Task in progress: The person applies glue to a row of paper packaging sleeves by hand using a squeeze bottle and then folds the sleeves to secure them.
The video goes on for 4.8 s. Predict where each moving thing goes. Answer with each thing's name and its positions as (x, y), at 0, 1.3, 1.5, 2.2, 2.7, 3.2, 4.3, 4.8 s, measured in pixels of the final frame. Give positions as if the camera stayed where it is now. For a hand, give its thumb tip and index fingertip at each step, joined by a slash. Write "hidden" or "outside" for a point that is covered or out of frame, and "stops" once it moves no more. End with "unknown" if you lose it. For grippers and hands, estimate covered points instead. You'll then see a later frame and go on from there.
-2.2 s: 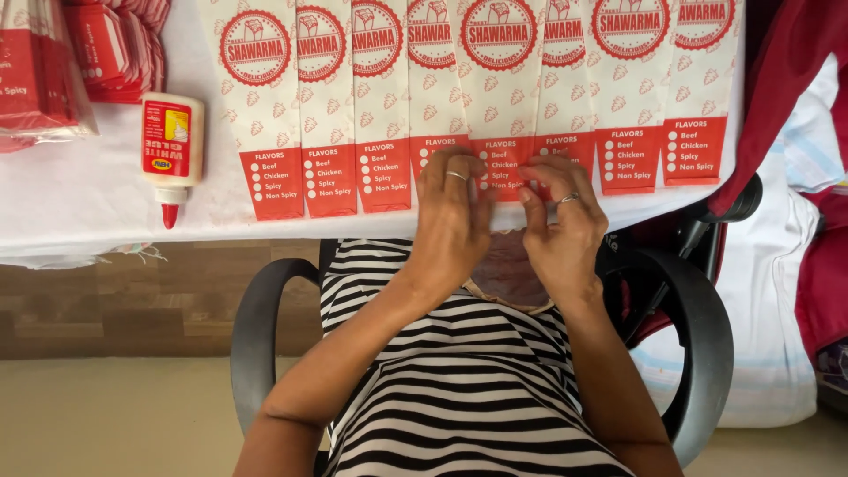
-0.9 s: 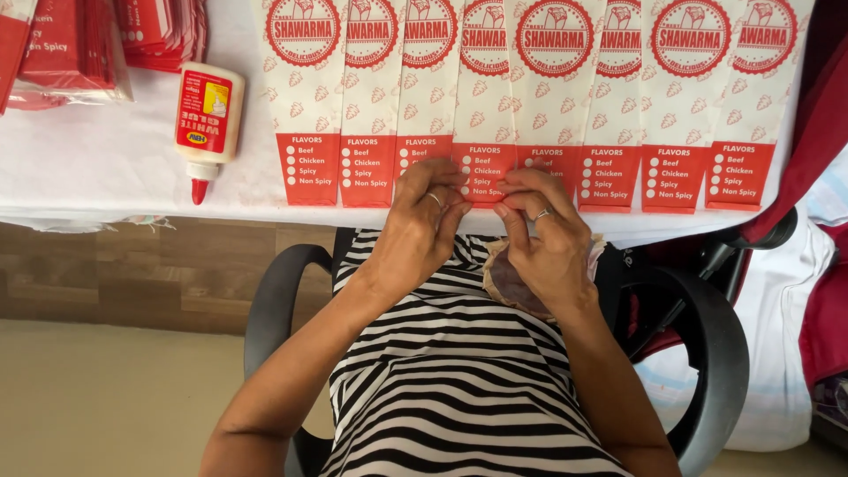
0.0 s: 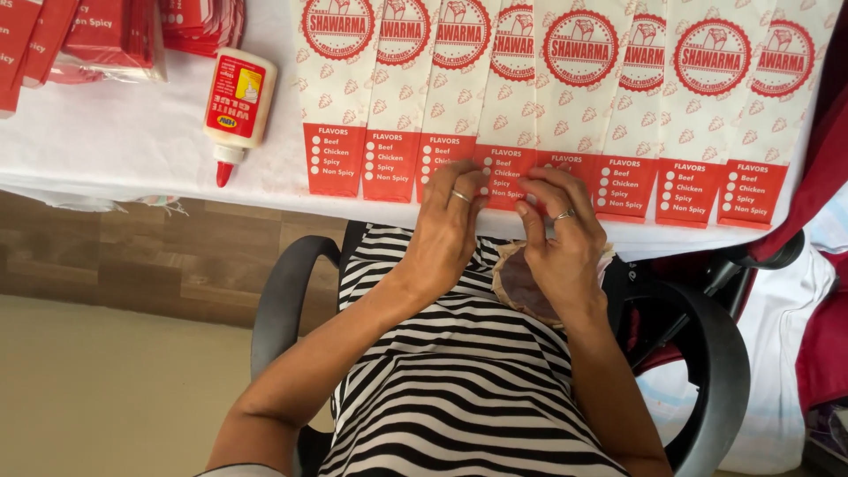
left hand: (487, 197)/(488, 179) (424, 193)/(413, 194) (423, 195)/(413, 188) (414, 198)/(425, 187) (367, 206)/(366, 186) (366, 198)/(363, 192) (353, 197)/(361, 185) (312, 201)/(306, 183)
right hand: (522, 196)/(521, 180) (450, 194)/(462, 198) (442, 190)/(456, 178) (451, 198)/(460, 179) (404, 203)/(397, 185) (391, 198)/(399, 200) (397, 192)/(393, 176) (330, 202)/(332, 191)

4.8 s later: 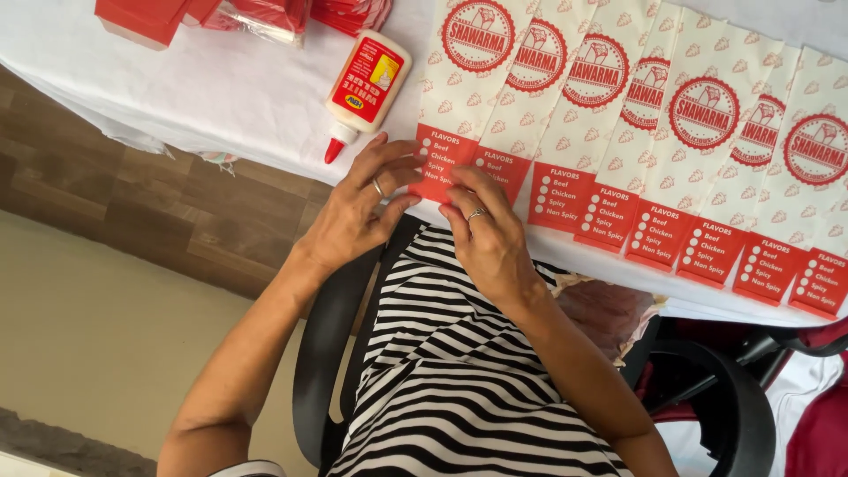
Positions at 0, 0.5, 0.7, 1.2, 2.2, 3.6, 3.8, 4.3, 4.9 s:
bunch of red and white shawarma paper sleeves: (652, 152) (652, 152) (652, 152) (652, 152) (652, 152) (652, 152) (652, 152) (667, 133) (621, 142)
left hand: (425, 194)/(427, 176) (417, 183)/(411, 183) (418, 180)/(400, 173) (411, 174)/(401, 156) (448, 226)/(465, 218) (572, 321)/(561, 305) (585, 330)/(541, 300) (521, 115)/(474, 34) (545, 92)/(478, 28)
right hand: (442, 199)/(447, 188) (442, 187)/(453, 194) (442, 185)/(456, 187) (448, 189)/(452, 178) (564, 293)/(576, 270) (620, 327)/(632, 336) (742, 303)/(760, 297) (778, 213)/outside (681, 206)/(760, 194)

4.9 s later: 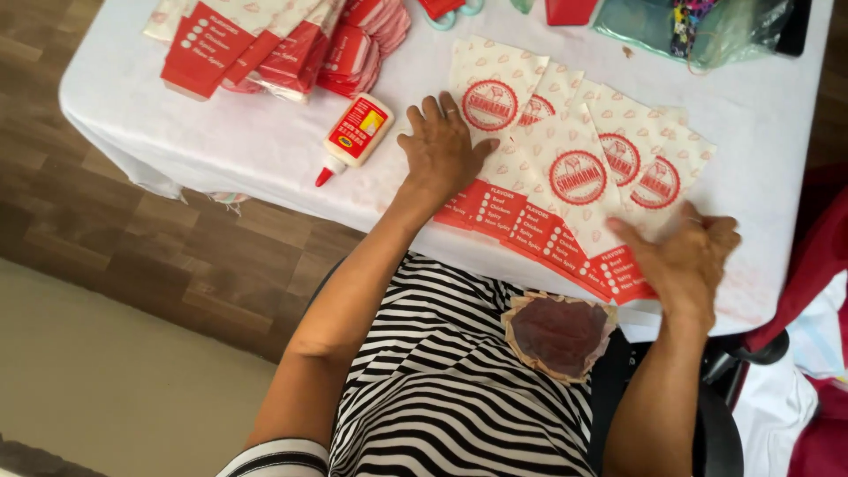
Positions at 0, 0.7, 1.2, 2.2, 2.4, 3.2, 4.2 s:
bunch of red and white shawarma paper sleeves: (563, 179) (563, 168) (562, 152) (525, 128) (522, 122) (520, 132) (554, 178)
left hand: (498, 140)/(443, 95) (537, 149)/(491, 117) (563, 170)/(534, 155) (510, 105)/(503, 109) (500, 96)/(495, 93) (530, 152)/(518, 128) (506, 166)/(481, 111)
right hand: (612, 224)/(676, 216) (603, 183)/(658, 164) (561, 149)/(604, 140) (592, 172)/(580, 129) (594, 200)/(614, 114) (584, 199)/(632, 184) (662, 218)/(671, 217)

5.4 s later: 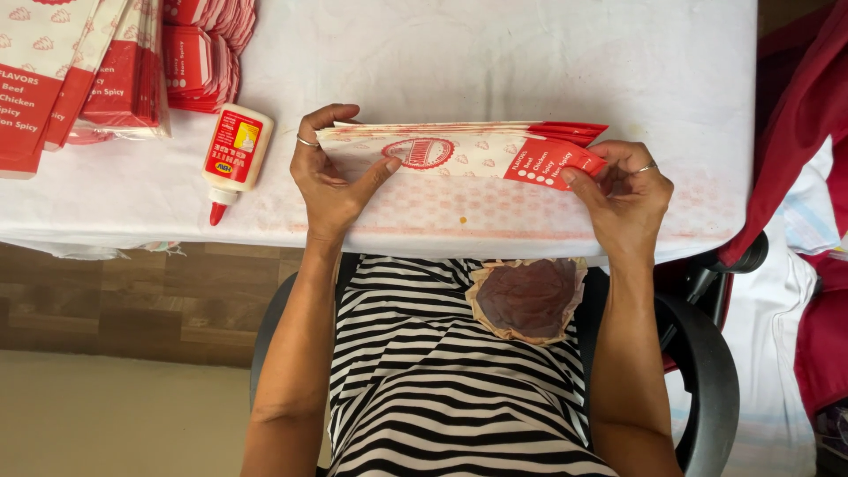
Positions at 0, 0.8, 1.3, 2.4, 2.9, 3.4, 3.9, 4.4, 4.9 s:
right hand: (560, 171)/(590, 156) (594, 162)/(603, 158) (588, 176)/(589, 172) (574, 179)/(592, 152) (577, 154)/(591, 140) (576, 174)/(595, 143) (585, 150)/(601, 131) (585, 138)/(583, 130) (560, 177)/(576, 161)

